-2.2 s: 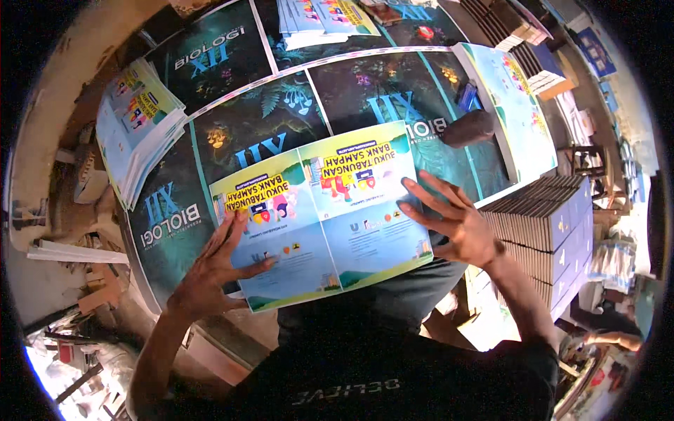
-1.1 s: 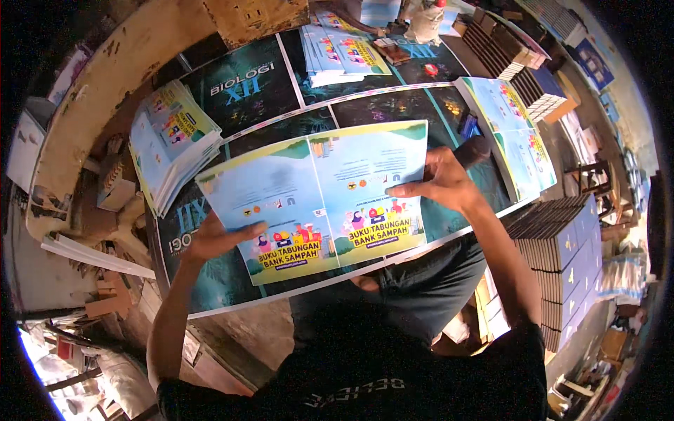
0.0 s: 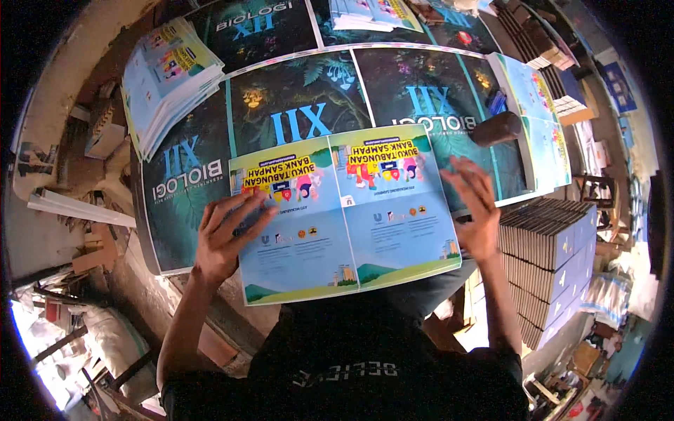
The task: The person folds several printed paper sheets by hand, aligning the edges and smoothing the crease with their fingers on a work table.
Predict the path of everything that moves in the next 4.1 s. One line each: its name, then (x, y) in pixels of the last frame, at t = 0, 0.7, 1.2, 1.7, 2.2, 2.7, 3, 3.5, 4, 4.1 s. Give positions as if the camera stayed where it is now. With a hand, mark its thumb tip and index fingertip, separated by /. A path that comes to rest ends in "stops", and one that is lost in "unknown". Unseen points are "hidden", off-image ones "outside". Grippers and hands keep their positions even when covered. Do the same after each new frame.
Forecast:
bunch of printed cover sheets: (344, 214) (331, 209) (326, 208) (338, 154) (277, 179) (339, 226) (342, 174) (373, 119) (355, 163) (357, 160)
single printed cover sheet: hidden hidden hidden hidden (532, 140) (441, 121) (349, 135) hidden hidden hidden
left hand: (255, 230)/(272, 211) (252, 219)/(222, 178) (247, 224)/(258, 205) (215, 198)/(204, 183) (243, 216)/(236, 188) (232, 176)/(173, 117) (273, 188)/(190, 73) (283, 120)/(262, 90) (242, 173)/(211, 152) (233, 173)/(207, 154)
right hand: (448, 208)/(446, 174) outside outside (452, 212)/(492, 141) (598, 183)/(590, 180) (485, 163)/(484, 140) (465, 147)/(462, 152) (503, 184)/(474, 171) (436, 188)/(454, 166) (437, 189)/(451, 165)

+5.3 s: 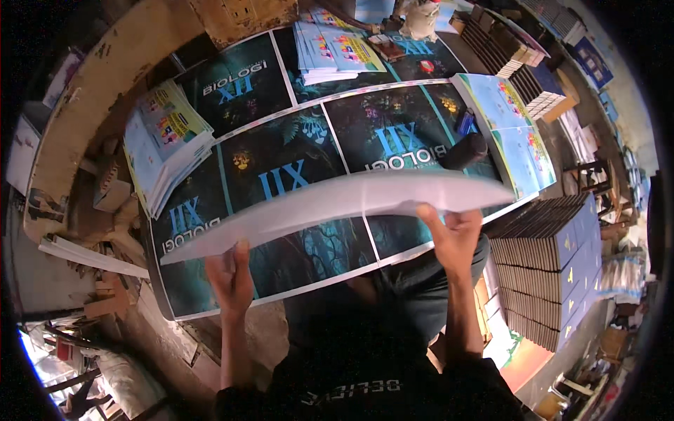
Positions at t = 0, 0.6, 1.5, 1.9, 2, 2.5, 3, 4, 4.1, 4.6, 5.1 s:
bunch of printed cover sheets: (337, 202) (332, 237) (334, 241) (336, 240) (337, 238) (326, 210) (326, 196) (337, 193) (331, 192) (342, 185) (346, 184)
dark brown cylindrical creasing tool: (464, 152) (464, 152) (464, 152) (464, 152) (464, 152) (464, 152) (464, 152) (329, 209) (338, 220) (371, 210) (383, 213)
left hand: (239, 244)/(231, 230) (256, 256)/(236, 248) (273, 309)/(266, 269) (259, 281)/(242, 255) (256, 276)/(237, 253) (263, 240)/(228, 209) (316, 178)/(304, 128) (288, 183)/(270, 144) (291, 191)/(275, 149) (312, 175)/(286, 131) (339, 180)/(310, 135)
right hand: (418, 209)/(425, 197) (398, 225)/(404, 196) (436, 252)/(413, 229) (421, 250)/(413, 218) (420, 247)/(414, 215) (387, 202)/(406, 168) (382, 199)/(392, 168) (288, 246)/(289, 248) (285, 231)/(291, 235) (322, 217)/(320, 212) (359, 213)/(348, 215)

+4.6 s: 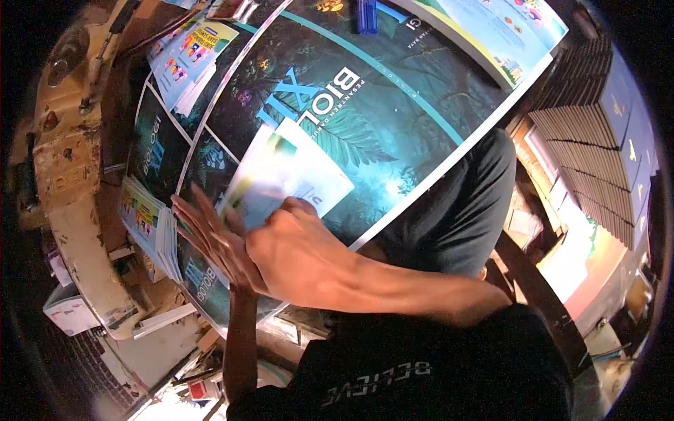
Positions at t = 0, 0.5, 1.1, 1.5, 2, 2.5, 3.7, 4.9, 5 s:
bunch of printed cover sheets: (269, 189) (270, 189) (266, 192) (232, 244) (239, 239) (237, 235) (241, 228) (231, 356) (224, 364)
dark brown cylindrical creasing tool: (298, 210) (288, 230) (310, 196) (303, 200) (293, 204) (233, 282) (222, 292) (335, 64) (335, 64)
left hand: (223, 216)/(187, 188) (246, 205)/(205, 174) (249, 186)/(222, 160) (266, 167)/(245, 148) (283, 152)/(255, 130) (288, 140)/(229, 126) (242, 170)/(209, 172) (265, 321)/(257, 280) (248, 329)/(250, 274)
right hand: (237, 265)/(244, 251) (230, 280)/(233, 275) (252, 253)/(258, 247) (249, 187)/(287, 207) (240, 142)/(314, 194) (187, 258)/(243, 264) (185, 281)/(215, 265) (372, 308)/(372, 241) (354, 315)/(366, 252)

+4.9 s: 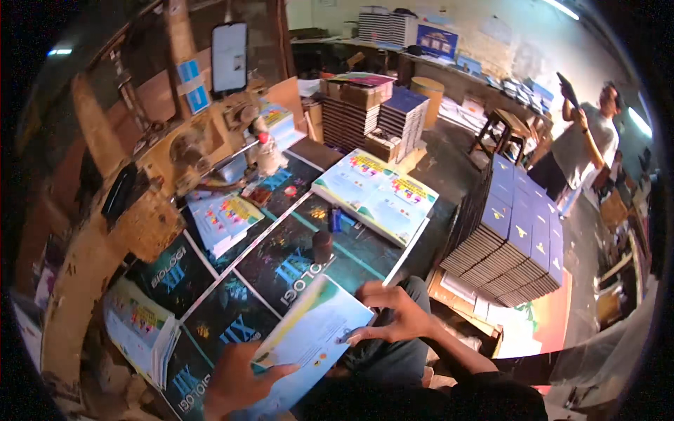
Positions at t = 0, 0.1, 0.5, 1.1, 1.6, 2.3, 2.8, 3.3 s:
bunch of printed cover sheets: (300, 342) (302, 337) (263, 349) (255, 357) (252, 348) (248, 363) (127, 345) (124, 337)
single printed cover sheet: hidden hidden hidden (364, 161) (371, 199) (347, 211) stops
left hand: (292, 368)/(281, 350) (287, 362)/(281, 341) (230, 321)/(225, 314) (196, 392)/(210, 381) (212, 368)/(204, 361) (211, 364)/(208, 351) (176, 405)/(180, 394) (176, 405)/(180, 396)
right hand: (355, 341)/(350, 304) (350, 336)/(348, 311) (292, 311)/(300, 309) (446, 168)/(446, 167) (429, 211)/(445, 200) (321, 327)/(312, 321) (176, 341)/(173, 331) (180, 370)/(182, 359)

